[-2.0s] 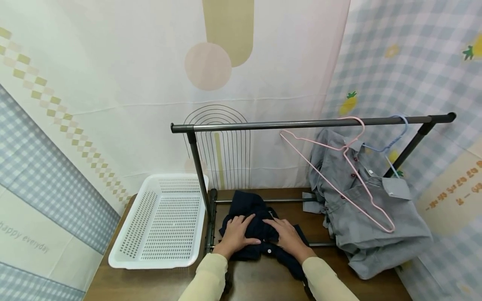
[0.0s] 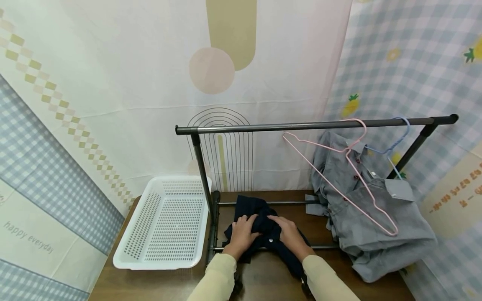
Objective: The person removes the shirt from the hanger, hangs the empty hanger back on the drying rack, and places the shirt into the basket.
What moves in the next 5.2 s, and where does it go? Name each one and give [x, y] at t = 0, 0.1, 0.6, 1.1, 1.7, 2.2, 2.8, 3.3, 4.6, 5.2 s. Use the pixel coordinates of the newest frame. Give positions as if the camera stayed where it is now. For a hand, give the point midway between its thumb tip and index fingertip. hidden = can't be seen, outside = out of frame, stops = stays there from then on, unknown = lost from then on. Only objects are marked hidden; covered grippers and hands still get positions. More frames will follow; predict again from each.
left hand: [262, 224] [262, 223] [261, 219] [260, 214] [257, 225] [257, 218] [258, 223] [258, 226] [260, 214] [260, 204]
right hand: [278, 222] [278, 221] [279, 217] [270, 214] [268, 218] [263, 224] [263, 224] [263, 225] [264, 214] [265, 203]

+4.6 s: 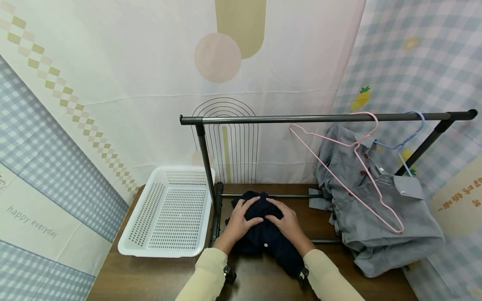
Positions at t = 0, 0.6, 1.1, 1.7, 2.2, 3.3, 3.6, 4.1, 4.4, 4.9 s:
navy blue shirt: [264, 228] [265, 222] [264, 216] [259, 212] [239, 207] [197, 205] [195, 214] [191, 220] [187, 217] [187, 210]
left hand: [263, 208] [263, 197] [262, 191] [255, 188] [239, 185] [193, 178] [192, 185] [184, 193] [178, 190] [167, 183]
right hand: [267, 207] [269, 196] [268, 191] [262, 187] [244, 184] [199, 177] [196, 185] [192, 193] [198, 201] [229, 209]

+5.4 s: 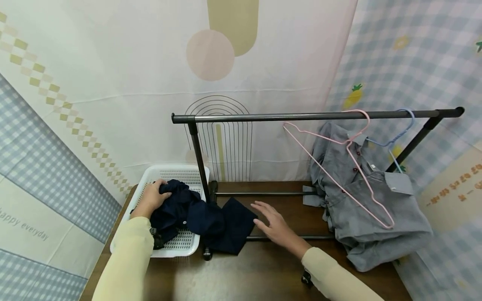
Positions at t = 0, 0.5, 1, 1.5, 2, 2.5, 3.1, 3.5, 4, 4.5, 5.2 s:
navy blue shirt: [187, 213] [184, 215] [182, 216] [182, 216] [182, 214] [182, 214] [180, 215] [174, 215] stops
left hand: [170, 189] [170, 185] [187, 191] [230, 213] [240, 226] [236, 230] [232, 226] [210, 211] [166, 199] [169, 199] [178, 203]
right hand: [254, 212] [268, 208] [277, 210] [283, 209] [285, 212] stops

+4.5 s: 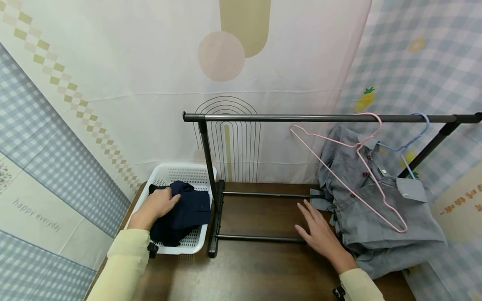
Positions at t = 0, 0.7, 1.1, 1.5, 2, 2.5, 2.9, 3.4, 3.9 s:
left hand: [176, 197] [185, 201] [187, 194] [194, 181] [199, 197] [199, 199] [198, 199] [193, 190] [186, 198]

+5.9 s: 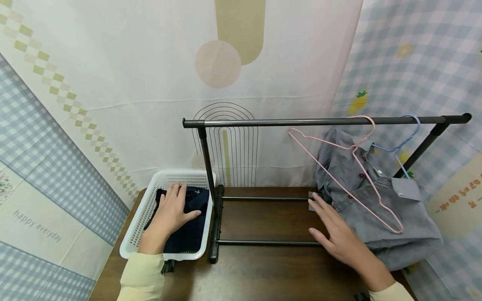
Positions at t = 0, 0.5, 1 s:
left hand: [195, 196] [210, 200] [230, 202]
right hand: [311, 214] [335, 208] [378, 191]

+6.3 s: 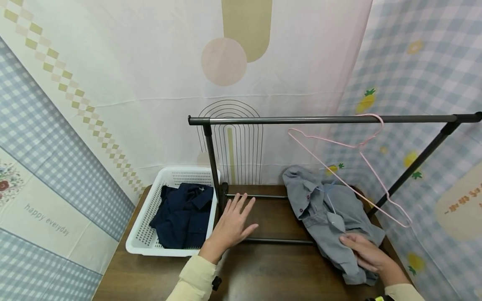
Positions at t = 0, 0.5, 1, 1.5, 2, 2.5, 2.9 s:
gray collared shirt: hidden [331, 219] [330, 219] [325, 218] [313, 218] [305, 221] [306, 223]
blue hanger: hidden [313, 195] [303, 194] [298, 191] [290, 185] [286, 190] [288, 191]
left hand: [258, 211] [260, 212] [265, 203] [283, 190] [291, 185] [291, 189] [294, 188]

